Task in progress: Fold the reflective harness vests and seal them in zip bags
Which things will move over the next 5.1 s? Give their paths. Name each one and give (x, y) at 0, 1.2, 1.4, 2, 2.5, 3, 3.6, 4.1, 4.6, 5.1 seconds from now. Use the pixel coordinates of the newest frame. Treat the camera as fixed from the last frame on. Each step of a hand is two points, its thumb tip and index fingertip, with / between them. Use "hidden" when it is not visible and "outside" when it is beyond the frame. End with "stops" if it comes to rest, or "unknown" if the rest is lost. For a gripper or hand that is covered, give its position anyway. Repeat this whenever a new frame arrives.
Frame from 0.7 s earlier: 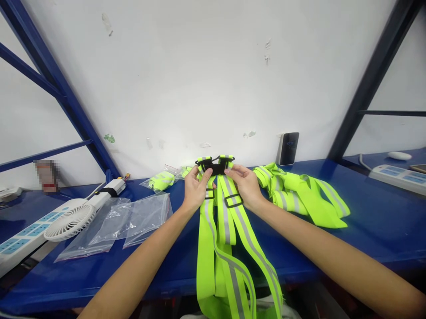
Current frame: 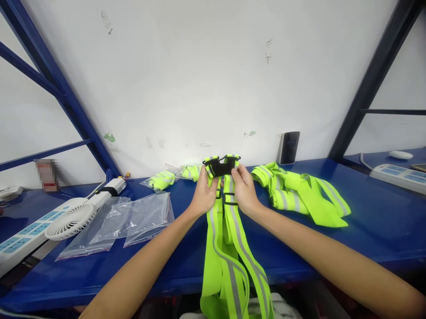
neon yellow reflective harness vest: (226, 232) (226, 234) (227, 234) (230, 235) (228, 230) (224, 226) (221, 229) (223, 229) (216, 214) (219, 215)
left hand: (221, 176)/(218, 167) (219, 181)/(217, 171) (223, 175)/(218, 171) (210, 166)/(216, 171) (216, 173)/(207, 159) (217, 173)/(211, 159) (219, 182)/(214, 167) (215, 172)/(213, 174) (214, 177)/(205, 157) (219, 180)/(205, 155)
right hand: (232, 169)/(228, 168) (228, 174)/(226, 163) (227, 173)/(226, 160) (228, 172)/(230, 169) (230, 170)/(227, 163) (226, 174)/(223, 166) (223, 178)/(220, 171) (228, 179)/(222, 173) (226, 175)/(225, 159) (223, 176)/(225, 164)

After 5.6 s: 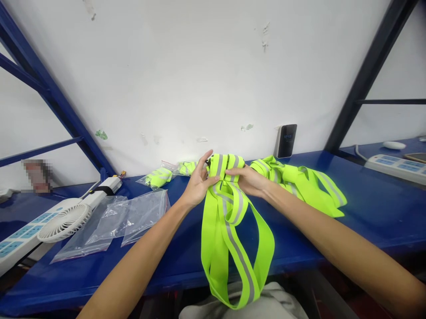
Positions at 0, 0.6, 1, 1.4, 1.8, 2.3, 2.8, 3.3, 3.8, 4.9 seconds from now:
neon yellow reflective harness vest: (227, 206) (244, 195) (242, 188) (236, 186) (236, 190) (233, 190) (230, 202) (231, 205) (227, 204) (227, 203)
left hand: (222, 176)/(213, 151) (236, 196)/(240, 184) (222, 201)/(222, 203) (210, 177)/(204, 181) (218, 174)/(218, 165) (227, 183)/(226, 170) (224, 190)/(229, 188) (235, 195)/(235, 187) (231, 189)/(228, 175) (226, 181)/(224, 171)
right hand: (223, 172)/(217, 166) (234, 163)/(230, 158) (237, 160)/(236, 155) (236, 159)/(236, 154) (230, 165)/(228, 158) (226, 169)/(224, 162) (220, 178)/(218, 159) (219, 183)/(212, 170) (222, 186)/(213, 172) (228, 188)/(214, 169)

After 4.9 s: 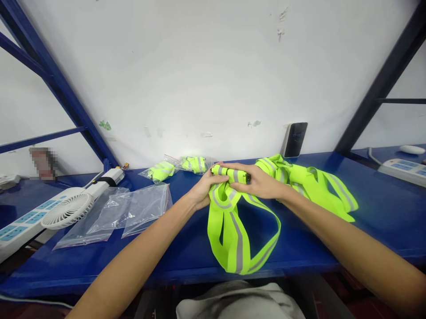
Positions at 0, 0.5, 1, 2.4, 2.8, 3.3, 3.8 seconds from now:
neon yellow reflective harness vest: (230, 200) (231, 199) (226, 201) (222, 178) (222, 178) (220, 169) (223, 173)
left hand: (231, 177)/(229, 167) (239, 189)/(230, 164) (225, 163)/(228, 170) (211, 160)/(221, 161) (213, 159)/(223, 158) (208, 154)/(219, 154) (213, 157)/(223, 156)
right hand: (231, 185)/(218, 164) (235, 173)/(225, 158) (230, 185)/(216, 171) (231, 171)/(234, 173) (231, 176)/(229, 172) (237, 160)/(228, 159) (228, 174)/(228, 158)

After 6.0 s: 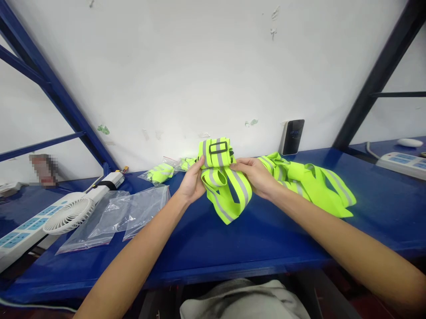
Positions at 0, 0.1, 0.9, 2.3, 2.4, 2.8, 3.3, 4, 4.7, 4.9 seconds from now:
neon yellow reflective harness vest: (220, 172) (221, 173) (218, 171) (224, 179) (227, 179) (225, 179) (226, 179) (231, 172) (235, 171) (235, 171)
left hand: (205, 155)/(218, 152) (206, 156)/(221, 154) (210, 157)/(216, 151) (213, 161)/(223, 162) (218, 164)/(227, 165) (220, 166)/(223, 169) (224, 169)/(228, 163) (233, 178)/(221, 159) (229, 180)/(224, 168) (229, 180)/(226, 179)
right hand: (228, 166)/(229, 169) (228, 166)/(227, 166) (229, 165)/(223, 165) (227, 174)/(223, 167) (227, 174)/(223, 168) (227, 186)/(220, 162) (228, 175)/(222, 154) (233, 160)/(232, 155) (236, 157)/(237, 154) (236, 157)/(237, 153)

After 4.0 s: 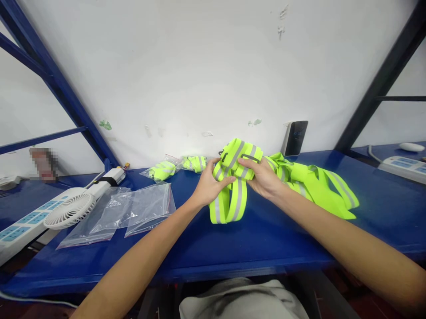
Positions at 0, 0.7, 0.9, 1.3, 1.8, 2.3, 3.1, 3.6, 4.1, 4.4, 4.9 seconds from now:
neon yellow reflective harness vest: (234, 171) (238, 170) (238, 170) (238, 171) (233, 178) (234, 178) (237, 173) (230, 179) (229, 183) stops
left hand: (237, 177)/(224, 158) (232, 179)/(227, 167) (232, 179)/(229, 178) (232, 174)/(226, 181) (235, 173)/(234, 176) (236, 179)/(233, 167) (237, 196)/(246, 170) (223, 176)/(222, 178) (226, 173)/(226, 171) (225, 172)/(224, 171) (231, 171)/(226, 167)
right hand: (238, 159)/(236, 154) (240, 156)/(241, 153) (240, 156)/(241, 153) (238, 157)/(236, 154) (230, 175)/(228, 160) (237, 171)/(229, 160) (240, 172)/(233, 166) (230, 180)/(223, 176) (237, 166)/(221, 172) (234, 168)/(224, 163) (226, 173)/(222, 167)

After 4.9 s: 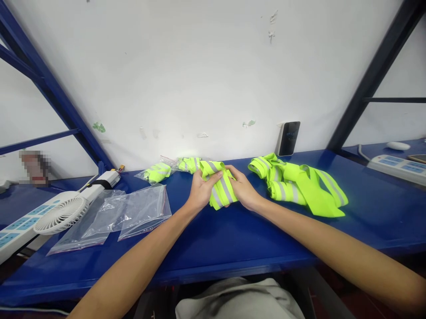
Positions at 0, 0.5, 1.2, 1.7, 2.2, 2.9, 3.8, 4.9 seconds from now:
left hand: (225, 172)/(220, 168) (219, 166)/(213, 164) (214, 163)/(206, 166) (219, 166)/(211, 167) (221, 174)/(220, 167) (223, 186)/(212, 167) (223, 185)/(220, 165) (222, 181)/(228, 166)
right hand: (219, 174)/(216, 168) (212, 187)/(214, 170) (210, 199)/(214, 180) (213, 200)/(214, 191) (236, 189)/(222, 188) (221, 192)/(220, 156) (225, 180)/(223, 161) (227, 175)/(220, 165)

